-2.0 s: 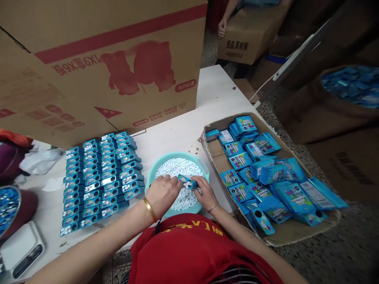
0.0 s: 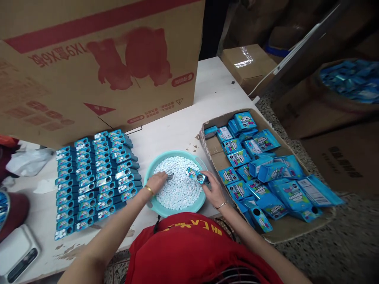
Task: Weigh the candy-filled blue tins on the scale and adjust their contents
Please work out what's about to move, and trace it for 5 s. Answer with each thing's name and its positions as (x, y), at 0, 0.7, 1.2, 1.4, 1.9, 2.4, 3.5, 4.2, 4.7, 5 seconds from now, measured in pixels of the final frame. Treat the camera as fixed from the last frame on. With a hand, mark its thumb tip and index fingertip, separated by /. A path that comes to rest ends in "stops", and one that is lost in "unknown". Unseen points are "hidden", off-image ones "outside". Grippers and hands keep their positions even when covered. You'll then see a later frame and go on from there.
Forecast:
narrow metal scoop: (169, 176) (176, 185) (178, 187) (182, 197) (115, 207) (135, 189) (180, 184) (176, 187) (168, 170) (177, 177)
blue candy tin: (197, 176) (191, 180) (189, 190) (181, 209) (121, 211) (128, 204) stops
blue candy tin: (271, 171) (271, 171) (271, 171) (271, 171) (271, 171) (262, 163) (215, 181) (187, 191) (191, 189) (194, 196)
left hand: (167, 181)/(168, 179) (168, 189)/(171, 185) (166, 191)/(168, 192) (172, 211)/(174, 191) (119, 217)/(116, 209) (138, 201)/(133, 193) (179, 191)/(183, 185) (170, 191)/(171, 189) (160, 175)/(164, 174) (175, 180)/(180, 176)
right hand: (204, 183)/(200, 173) (200, 186)/(194, 175) (193, 191)/(186, 182) (185, 200)/(179, 191) (207, 174)/(207, 164) (253, 162)/(274, 159) (205, 193)/(210, 169) (182, 195)/(185, 175) (181, 199)/(191, 176) (188, 209)/(193, 183)

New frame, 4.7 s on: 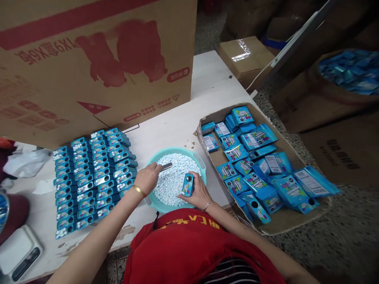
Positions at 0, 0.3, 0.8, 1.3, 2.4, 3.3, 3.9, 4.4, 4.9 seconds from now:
narrow metal scoop: (165, 167) (175, 174) (176, 181) (179, 185) (170, 184) (165, 166) (179, 188) (176, 180) (174, 178)
blue candy tin: (188, 185) (192, 193) (190, 188) (181, 184) (192, 189) (188, 179) (195, 169) (182, 178) (180, 182)
left hand: (157, 173)/(161, 171) (173, 178)/(178, 173) (169, 185)/(172, 179) (168, 187)/(175, 179) (166, 187)/(169, 181) (156, 172)/(161, 170) (173, 193)/(177, 186) (166, 186)/(169, 186) (170, 192)/(170, 178)
right hand: (179, 196)/(188, 173) (185, 206)/(190, 180) (183, 197)/(191, 177) (176, 191)/(181, 173) (191, 194)/(194, 184) (188, 182)/(191, 176) (192, 174)/(197, 167) (187, 183)/(182, 175) (180, 187)/(182, 178)

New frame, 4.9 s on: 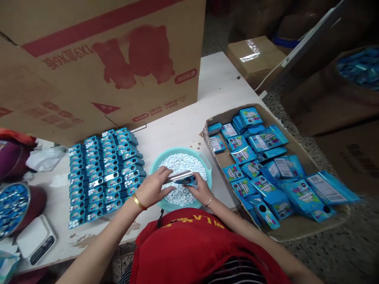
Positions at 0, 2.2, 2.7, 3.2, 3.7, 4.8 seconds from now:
narrow metal scoop: (181, 176) hidden hidden (114, 229) (167, 185) hidden
blue candy tin: (185, 181) (119, 216) stops
blue candy tin: (331, 188) (331, 188) (331, 188) (331, 188) (322, 177) (193, 184)

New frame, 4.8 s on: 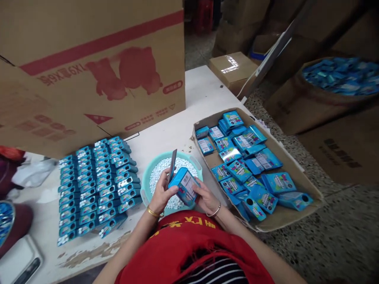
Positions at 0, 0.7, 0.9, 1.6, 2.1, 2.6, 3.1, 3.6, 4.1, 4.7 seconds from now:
narrow metal scoop: hidden (175, 177) (157, 190) (177, 187) (168, 182) (173, 179) (172, 177) (170, 179) (173, 176) (176, 180)
blue candy tin: (185, 187) (184, 187) (198, 177) (195, 173) (187, 173) (178, 177) (191, 167) (187, 168) (177, 175) (190, 167)
right hand: (192, 184)/(188, 179) (184, 195)/(187, 182) (200, 179)/(202, 174) (199, 179)/(202, 172) (192, 182)/(192, 172) (186, 184)/(181, 175) (195, 176)/(197, 168) (193, 176)/(192, 168) (187, 182)/(180, 173) (194, 175)/(195, 167)

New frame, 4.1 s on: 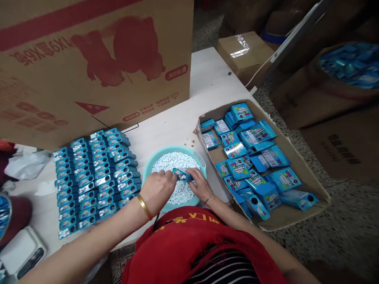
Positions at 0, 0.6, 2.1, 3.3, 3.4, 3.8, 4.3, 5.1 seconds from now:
narrow metal scoop: (179, 177) (178, 176) (177, 185) (173, 188) (173, 193) (122, 218) (139, 197) (177, 186)
blue candy tin: (183, 175) (196, 166) (188, 173) (174, 200) (169, 209) (118, 235) (126, 211) (126, 211)
blue candy tin: (240, 166) (240, 166) (240, 166) (240, 166) (240, 166) (240, 166) (235, 162) (209, 187)
left hand: (168, 180)/(170, 184) (176, 181)/(180, 178) (179, 193)/(178, 187) (166, 208)/(165, 190) (166, 213)/(165, 193) (124, 231)/(121, 221) (138, 209)/(135, 202) (175, 190)/(180, 184)
right hand: (191, 181)/(185, 171) (200, 174)/(201, 165) (196, 179)/(195, 170) (178, 196)/(174, 188) (173, 203)/(170, 194) (185, 196)/(182, 188) (227, 166)/(243, 154) (207, 185)/(209, 176)

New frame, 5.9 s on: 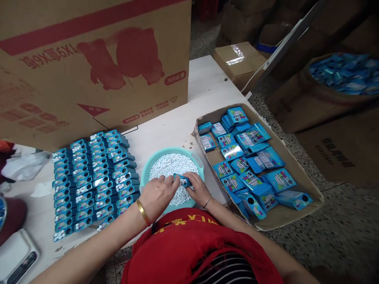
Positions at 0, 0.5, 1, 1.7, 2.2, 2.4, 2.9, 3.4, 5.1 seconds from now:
narrow metal scoop: (180, 181) (169, 181) (165, 187) (168, 167) (177, 185) (179, 185) (177, 181) (172, 173) (123, 234)
blue candy tin: (182, 181) (191, 176) (190, 172) (187, 174) (194, 168) (192, 169) (180, 179) (188, 171) (117, 245)
left hand: (168, 186)/(177, 182) (166, 186)/(169, 185) (162, 193)/(165, 188) (158, 175)/(162, 173) (175, 191)/(180, 186) (172, 191)/(174, 186) (169, 186)/(172, 187) (165, 180)/(169, 178) (118, 252)/(117, 241)
right hand: (188, 187)/(181, 177) (189, 183)/(192, 174) (191, 178)/(190, 170) (190, 178)/(187, 170) (193, 173)/(196, 165) (192, 174)/(193, 166) (186, 183)/(179, 174) (189, 175)/(189, 167) (154, 225)/(148, 203)

